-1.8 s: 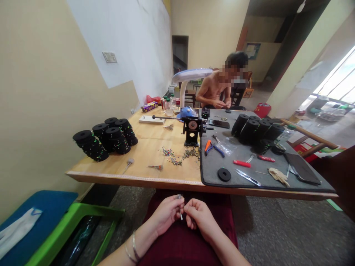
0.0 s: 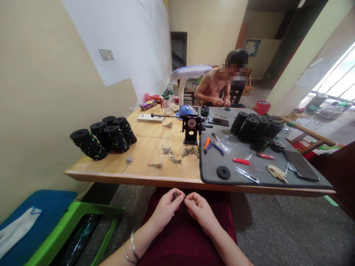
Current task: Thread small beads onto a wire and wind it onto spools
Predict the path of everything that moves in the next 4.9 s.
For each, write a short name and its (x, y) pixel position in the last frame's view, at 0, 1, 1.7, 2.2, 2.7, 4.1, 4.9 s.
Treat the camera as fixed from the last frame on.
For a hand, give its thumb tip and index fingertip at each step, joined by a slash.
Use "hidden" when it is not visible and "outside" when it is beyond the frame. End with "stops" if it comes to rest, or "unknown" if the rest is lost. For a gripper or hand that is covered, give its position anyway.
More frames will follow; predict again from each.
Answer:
dark-tipped bead threader bundle: (174, 205) (171, 206) (171, 194) (171, 192) (151, 151) (149, 157) (149, 157)
gray-tipped bead threader bundle: (128, 163) (128, 163) (128, 163) (128, 163) hidden (167, 191) (184, 198)
left hand: (186, 196)/(185, 200) (183, 203)/(183, 202) (183, 193)/(181, 198) (181, 190)/(181, 194) (147, 153)/(154, 150) (171, 195)/(169, 192) (189, 202)/(187, 203)
right hand: (185, 200)/(187, 205) (189, 202)/(189, 206) (190, 192)/(185, 198) (185, 196)/(190, 202) (191, 192)/(192, 200) (191, 191)/(193, 196) (187, 195)/(189, 201)

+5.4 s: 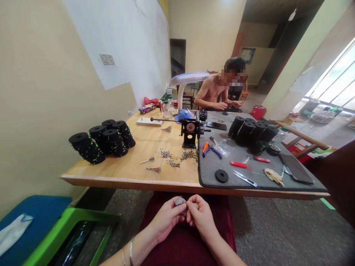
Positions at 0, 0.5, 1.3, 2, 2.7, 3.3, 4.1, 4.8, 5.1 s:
gray-tipped bead threader bundle: (179, 202) (176, 199) (176, 199) (179, 202) (180, 204) (168, 207) (167, 193) (128, 163) (128, 164)
left hand: (188, 204)/(185, 207) (185, 200)/(182, 203) (184, 199)/(181, 203) (184, 203)/(183, 206) (188, 206)/(186, 211) (182, 210)/(176, 215) (182, 195)/(177, 200) (130, 167)/(131, 162) (187, 197)/(188, 194)
right hand: (186, 199)/(189, 205) (186, 201)/(188, 209) (185, 200)/(188, 207) (187, 198)/(188, 206) (189, 196)/(191, 204) (183, 214)/(182, 220) (183, 204)/(180, 208) (189, 193)/(189, 200) (189, 195)/(190, 203)

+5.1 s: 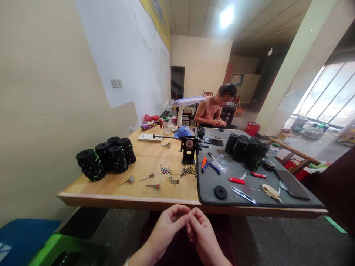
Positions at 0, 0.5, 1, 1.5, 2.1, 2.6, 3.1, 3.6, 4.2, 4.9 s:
silver thread snips: (243, 194) (243, 194) (240, 188) (197, 225) (196, 224) (201, 219) (232, 190) (241, 193) stops
thin line with small beads: hidden (197, 222) (190, 236) (192, 231) (193, 232) (193, 234) (190, 245) (174, 211) (152, 204) (158, 199)
left hand: (187, 214)/(188, 211) (196, 216)/(194, 224) (194, 220)/(190, 227) (195, 225)/(192, 233) (196, 227)/(192, 235) (196, 227)/(192, 235) (196, 224)/(192, 232) (173, 207)/(173, 213) (142, 211)/(145, 210) (155, 215)/(160, 207)
right hand: (189, 212)/(189, 221) (207, 213)/(204, 215) (245, 195)/(244, 195) (201, 227)/(199, 238) (199, 225)/(199, 238) (205, 220)/(203, 231) (233, 191)/(234, 188) (175, 212)/(174, 215) (162, 200)/(162, 204) (163, 197)/(165, 201)

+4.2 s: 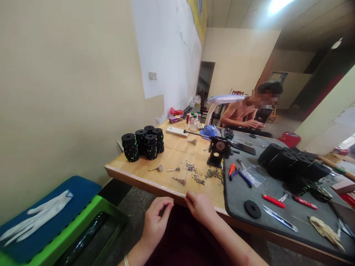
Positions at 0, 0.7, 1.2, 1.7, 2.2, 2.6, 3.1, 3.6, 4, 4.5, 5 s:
thin line with small beads: (179, 199) (184, 195) (184, 195) (184, 195) (184, 195) (187, 197) (191, 199) (210, 213) (227, 225) (236, 228) (235, 225)
left hand: (171, 204)/(173, 203) (181, 211)/(186, 204) (180, 213)/(187, 198) (180, 215)/(186, 199) (179, 213)/(186, 197) (182, 210)/(187, 196) (184, 208)/(186, 198) (211, 215)/(209, 222) (230, 221)/(224, 226) (238, 224)/(231, 228) (242, 224)/(237, 229)
right hand: (188, 198)/(187, 202) (189, 195)/(190, 200) (189, 195)/(190, 200) (189, 195)/(190, 199) (189, 195)/(190, 199) (196, 197)/(193, 200) (203, 202)/(201, 204) (212, 215)/(208, 214) (234, 227)/(225, 233) (239, 236)/(237, 244) (249, 234)/(243, 228)

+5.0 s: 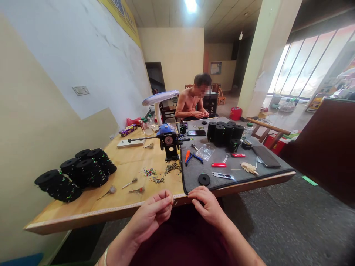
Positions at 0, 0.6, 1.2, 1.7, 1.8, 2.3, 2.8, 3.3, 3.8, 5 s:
right hand: (194, 200)/(188, 199) (180, 202)/(179, 207) (181, 207)/(178, 195) (177, 203)/(178, 208) (178, 203)/(178, 208) (180, 205)/(178, 207) (176, 203)/(174, 202) (178, 203)/(177, 208) (176, 202)/(175, 203) (175, 199)/(176, 206)

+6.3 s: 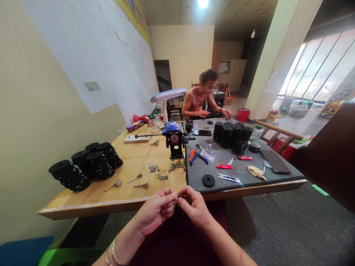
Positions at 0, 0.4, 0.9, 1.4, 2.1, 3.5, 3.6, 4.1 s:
thin line with small beads: (176, 197) (177, 198) (177, 196) (176, 197) (174, 198) (149, 197) (151, 197) (153, 197)
left hand: (176, 193)/(171, 199) (176, 194)/(172, 201) (174, 193)/(170, 198) (178, 195)/(173, 202) (174, 195)/(170, 200) (139, 212)/(144, 198) (144, 213)/(149, 197) (145, 214)/(150, 197)
right hand: (179, 200)/(178, 201) (179, 199)/(178, 201) (180, 202)/(180, 206) (177, 198)/(178, 202) (180, 202)/(179, 207) (157, 195)/(158, 199) (158, 195)/(158, 199) (160, 196)/(161, 200)

